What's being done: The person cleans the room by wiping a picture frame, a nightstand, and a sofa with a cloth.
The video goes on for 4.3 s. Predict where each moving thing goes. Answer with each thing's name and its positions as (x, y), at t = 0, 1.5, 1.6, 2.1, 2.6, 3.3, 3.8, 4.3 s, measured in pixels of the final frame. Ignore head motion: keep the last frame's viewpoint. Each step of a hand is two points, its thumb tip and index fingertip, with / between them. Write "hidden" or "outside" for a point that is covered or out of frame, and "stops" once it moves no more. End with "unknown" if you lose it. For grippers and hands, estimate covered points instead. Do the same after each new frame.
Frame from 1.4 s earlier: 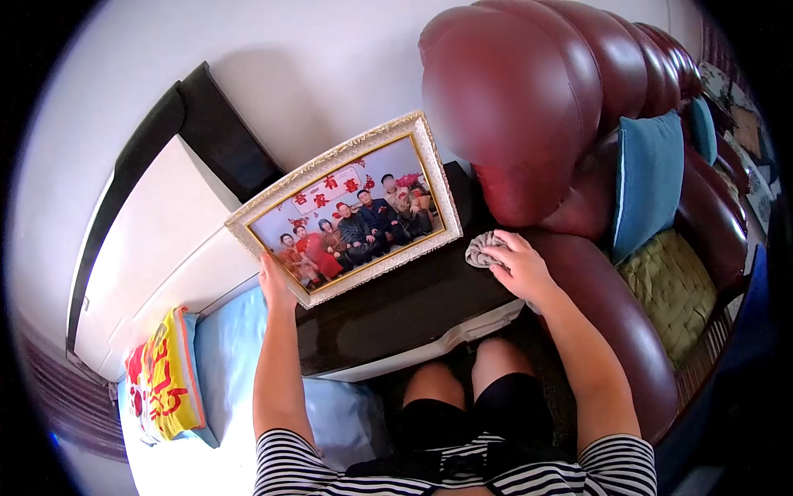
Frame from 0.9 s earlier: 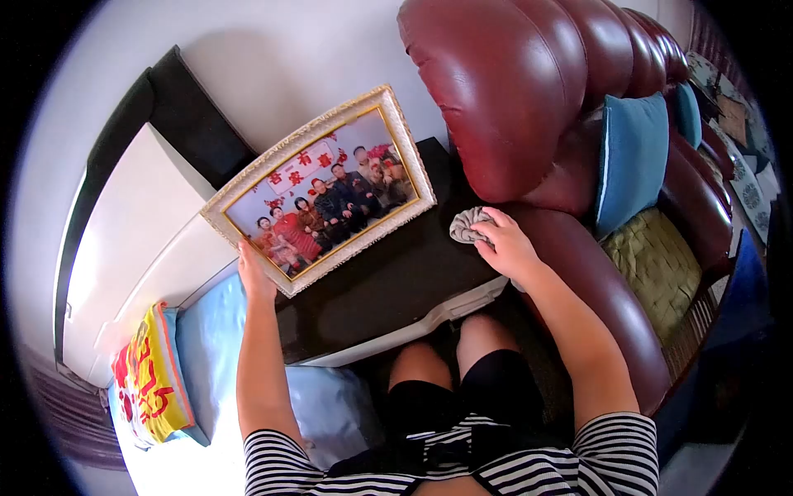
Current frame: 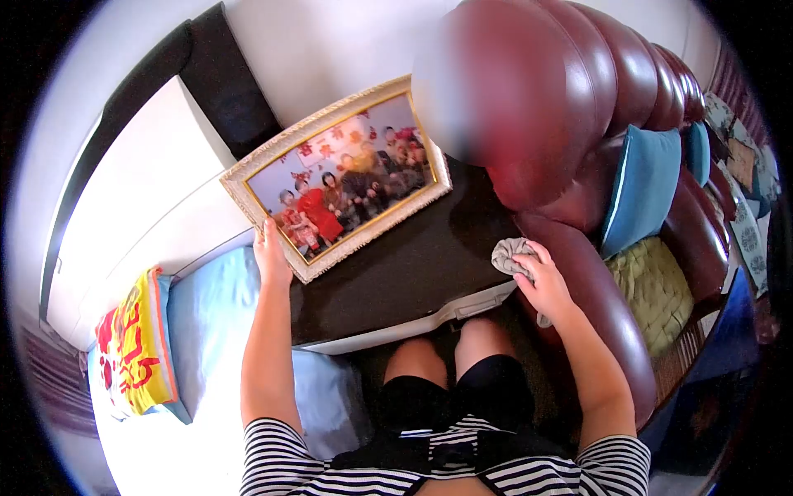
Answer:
white and gold framed family photo: (338, 182) (405, 286) (403, 283) (400, 276) (371, 213) (352, 197) (353, 194) (348, 200)
gray cleaning cloth: (513, 257) (522, 204) (466, 199) (420, 210) (373, 149) (385, 107) (353, 48) (488, 225)
left hand: (267, 221)/(274, 215) (331, 333)/(322, 323) (328, 330)/(319, 319) (314, 319)/(306, 308) (287, 271)/(284, 266) (285, 274)/(281, 258) (287, 270)/(282, 258) (290, 278)/(280, 253)
right hand: (518, 278)/(515, 259) (486, 158)/(466, 161) (434, 159)/(426, 176) (386, 196)/(404, 204) (339, 156)/(359, 160) (339, 146)/(356, 154) (329, 33)/(340, 49) (475, 192)/(469, 182)

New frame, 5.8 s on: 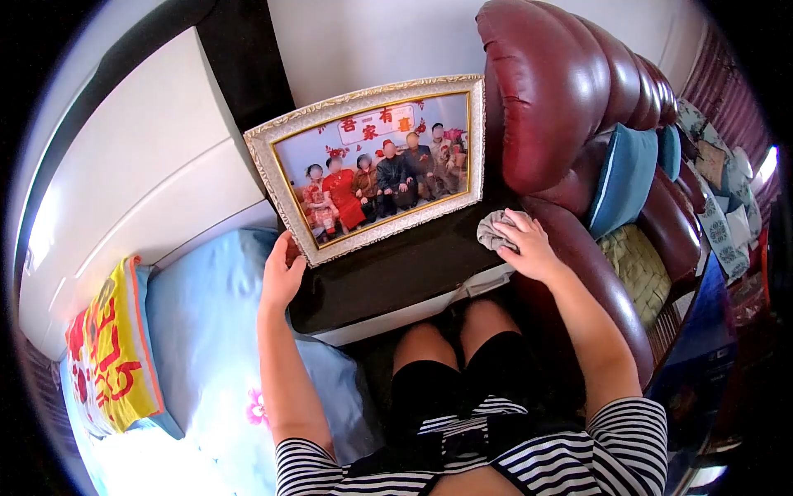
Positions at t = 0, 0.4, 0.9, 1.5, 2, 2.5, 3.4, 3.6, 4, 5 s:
gray cleaning cloth: (498, 231) (464, 245) (338, 302) (522, 245) (534, 238) (556, 245) (551, 212) (548, 209) (562, 212) (645, 333)
left hand: (298, 258)/(294, 231) (285, 247)/(284, 226) (235, 239)/(241, 231) (292, 291)/(288, 279) (344, 285)/(345, 272) (356, 275)/(352, 265) (368, 272)/(361, 263) (367, 273)/(357, 262) (406, 255)/(403, 233) (578, 48)/(581, 38)
right hand: (503, 249)/(498, 226) (453, 264)/(443, 241) (310, 335)/(295, 325) (524, 258)/(507, 247) (525, 250)/(527, 228) (561, 243)/(551, 232) (547, 229)/(537, 209) (542, 222)/(532, 205) (551, 216)/(542, 202) (663, 339)/(663, 330)

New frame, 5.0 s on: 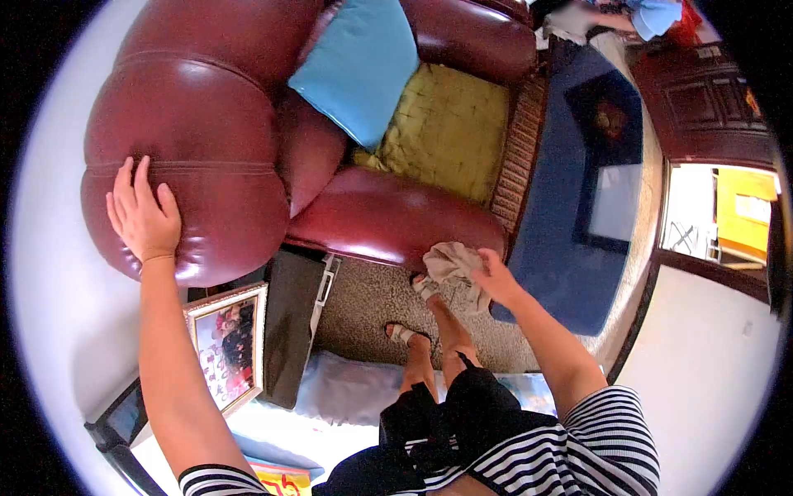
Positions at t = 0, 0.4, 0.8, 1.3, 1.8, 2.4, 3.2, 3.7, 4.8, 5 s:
gray cleaning cloth: (456, 273) (484, 244) (463, 239) (352, 190) (386, 187) (480, 216) (411, 188) (490, 253) (416, 251) (470, 257)
right hand: (478, 270)/(481, 249) (482, 269)/(488, 246) (444, 250)/(456, 227) (338, 196)/(337, 180) (389, 176)/(391, 177) (486, 219)/(490, 215) (414, 201)/(412, 195) (483, 261)/(489, 248) (428, 276)/(418, 261) (475, 282)/(472, 260)

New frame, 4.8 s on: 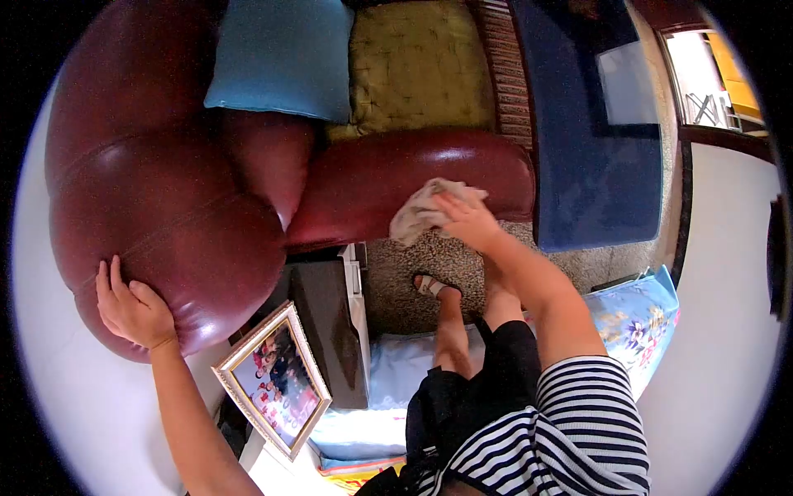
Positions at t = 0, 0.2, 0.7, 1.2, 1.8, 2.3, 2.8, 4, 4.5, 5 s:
gray cleaning cloth: (430, 208) (493, 194) (476, 206) (207, 231) (92, 238) (53, 201) (88, 324) (92, 401) (95, 344) (164, 376)
left hand: (128, 282)/(113, 253) (129, 282)/(113, 256) (129, 281)/(113, 259) (131, 283)/(115, 263) (118, 300)/(97, 285) (296, 461)/(304, 465) (423, 460)/(426, 453) (418, 450)/(418, 443) (354, 455)/(351, 448) (337, 447)/(335, 439)
right hand: (453, 231)/(436, 218) (508, 219)/(497, 196) (475, 227)/(482, 200) (231, 282)/(213, 245) (115, 279)/(87, 256) (50, 223)/(44, 211) (98, 340)/(90, 331) (90, 411)/(73, 390) (106, 367)/(91, 341) (173, 380)/(166, 372)

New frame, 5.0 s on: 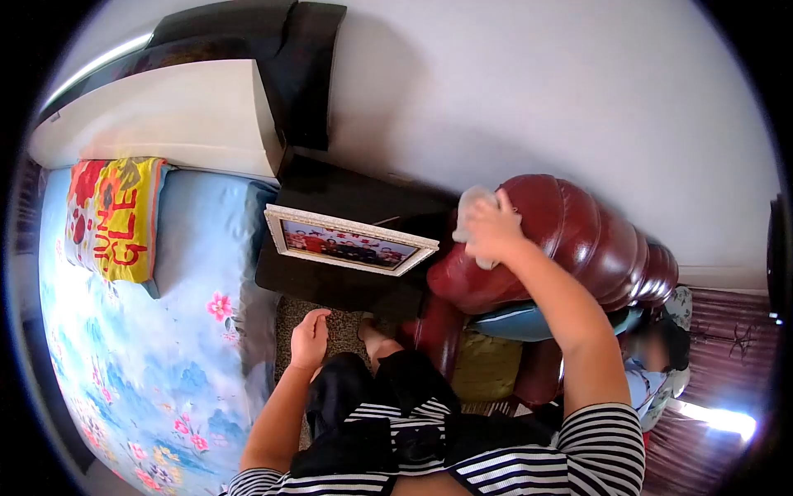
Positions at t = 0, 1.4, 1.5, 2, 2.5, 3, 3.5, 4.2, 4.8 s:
gray cleaning cloth: (477, 221) (457, 263) (452, 269) (538, 285) (504, 285) (569, 242) (575, 216) (571, 202) (575, 218)
left hand: (322, 318)/(326, 314) (318, 348)/(322, 345) (317, 349)/(322, 345) (412, 301)/(418, 296) (526, 211)/(532, 202) (532, 184)/(529, 174) (535, 185)/(529, 173) (540, 189)/(540, 177) (543, 191)/(543, 178)
right hand: (478, 241)/(475, 220) (457, 289)/(456, 269) (457, 306)/(452, 290) (558, 280)/(570, 274) (479, 285)/(490, 275) (558, 225)/(571, 213) (560, 196)/(568, 186) (557, 179)/(560, 169) (559, 206)/(566, 190)

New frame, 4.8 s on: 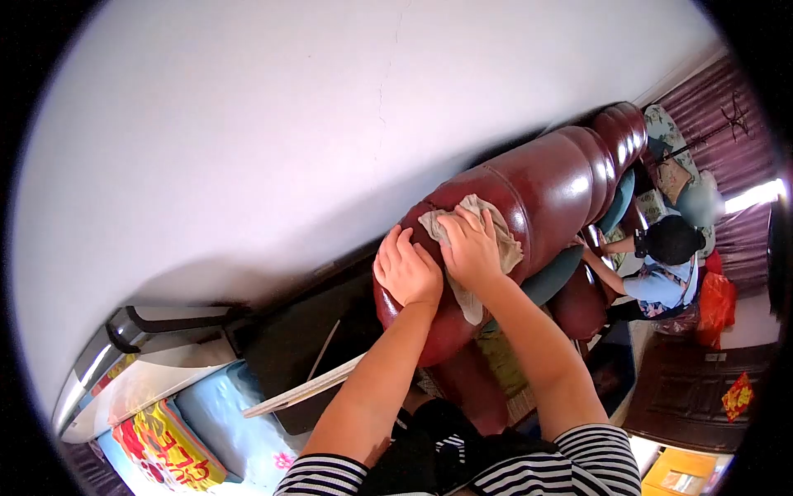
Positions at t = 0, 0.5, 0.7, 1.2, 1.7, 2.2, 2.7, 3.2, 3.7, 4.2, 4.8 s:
gray cleaning cloth: (475, 241) (511, 181) (497, 194) (475, 220) (467, 216) (468, 228) (485, 254) (487, 251) (479, 236) (478, 264) (423, 256)
left hand: (415, 246)/(406, 230) (417, 245)/(410, 230) (418, 245)/(411, 230) (426, 242)/(413, 223) (424, 243)/(412, 225) (424, 242)/(412, 224) (423, 243)/(411, 226) (418, 211)/(411, 209) (413, 212)/(410, 210) (402, 209)/(402, 208) (338, 216)/(350, 205)
right hand: (447, 242)/(442, 219) (495, 164)/(496, 152) (476, 164)/(475, 155) (459, 225)/(448, 220) (443, 206)/(427, 191) (442, 205)/(433, 199) (473, 245)/(462, 236) (470, 250)/(460, 235) (440, 210)/(432, 206) (459, 249)/(455, 240) (413, 235)/(404, 211)

